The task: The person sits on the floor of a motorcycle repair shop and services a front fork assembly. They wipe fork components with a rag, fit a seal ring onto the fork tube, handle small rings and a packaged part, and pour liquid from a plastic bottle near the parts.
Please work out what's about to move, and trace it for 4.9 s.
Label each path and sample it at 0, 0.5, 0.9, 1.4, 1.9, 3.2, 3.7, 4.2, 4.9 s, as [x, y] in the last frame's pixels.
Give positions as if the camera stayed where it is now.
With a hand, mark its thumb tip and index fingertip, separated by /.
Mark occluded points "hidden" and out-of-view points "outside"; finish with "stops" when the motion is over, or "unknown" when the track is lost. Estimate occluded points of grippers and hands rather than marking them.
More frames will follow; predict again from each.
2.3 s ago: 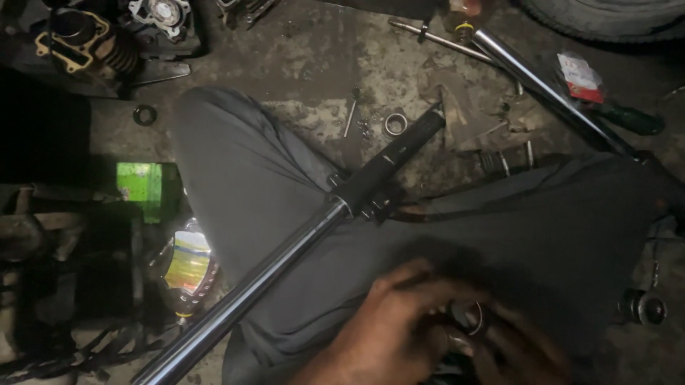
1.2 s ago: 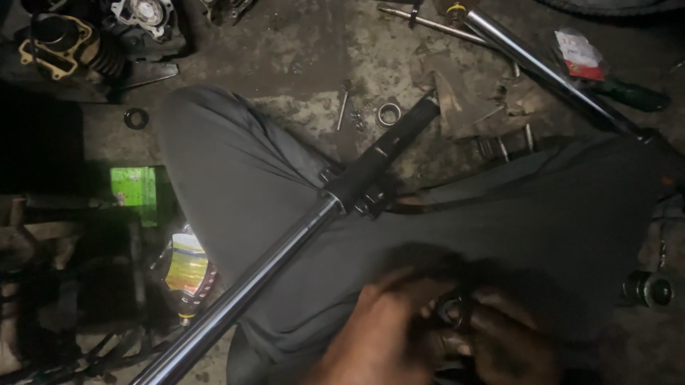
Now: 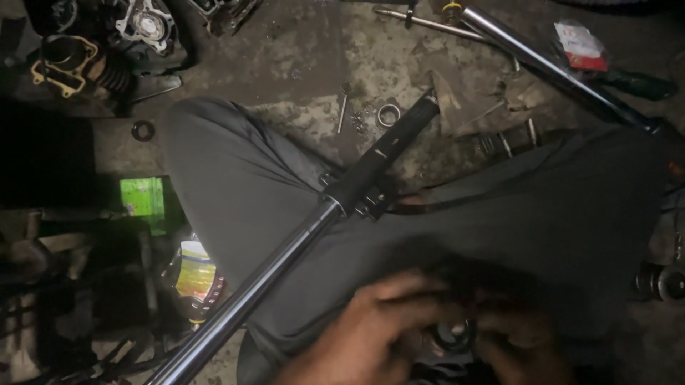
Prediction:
small metal seal ring: [454, 332] [448, 340] [448, 318] [447, 315] [454, 335] hidden [446, 286] [469, 288] hidden
dark grey rag: [441, 367] [442, 366] [441, 368] [448, 367] [456, 365] [434, 344] [457, 345] hidden hidden
left hand: [409, 345]/[455, 308] [419, 356]/[466, 327] [430, 345]/[452, 301] [417, 355]/[440, 295] [426, 350]/[455, 301] [394, 331]/[426, 299] [453, 317]/[446, 255] [468, 310]/[466, 287] [444, 284]/[440, 263]
right hand: [479, 343]/[471, 325] [477, 336]/[474, 329] [470, 337]/[461, 326] [476, 336]/[465, 323] [480, 337]/[475, 328] [471, 350]/[459, 337] [497, 315]/[501, 274] [488, 291]/[487, 252] [474, 297]/[448, 271]

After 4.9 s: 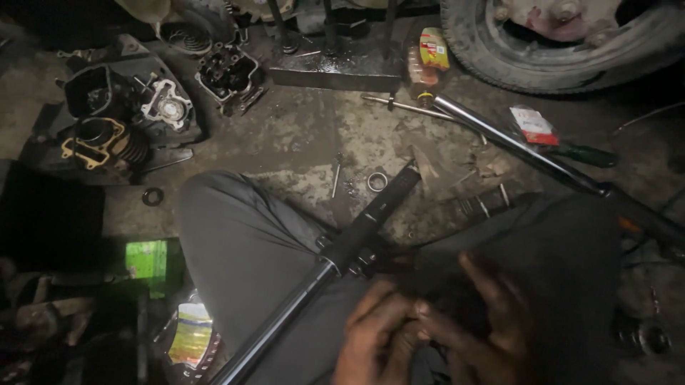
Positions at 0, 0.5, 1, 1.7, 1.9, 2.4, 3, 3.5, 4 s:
left hand: [427, 322]/[421, 301] [417, 331]/[417, 320] [441, 344]/[452, 329] [454, 366]/[448, 355] [438, 344]/[443, 333] [475, 362]/[465, 359] [446, 362]/[443, 360] [452, 355]/[441, 337] [457, 329]/[436, 316]
right hand: [452, 331]/[428, 307] [462, 313]/[451, 263] [517, 323]/[495, 256] [498, 230]/[470, 181] [580, 342]/[536, 217] [517, 302]/[477, 229] [598, 324]/[481, 213] [573, 338]/[488, 226] [543, 334]/[495, 245]

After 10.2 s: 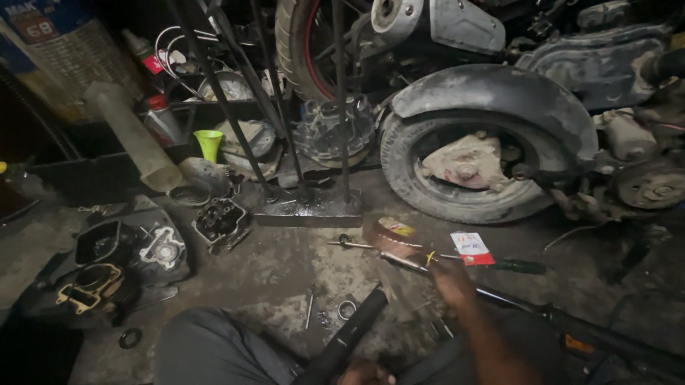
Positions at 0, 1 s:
plastic bottle with yellow cap and red-yellow label: [394, 236] [418, 229]

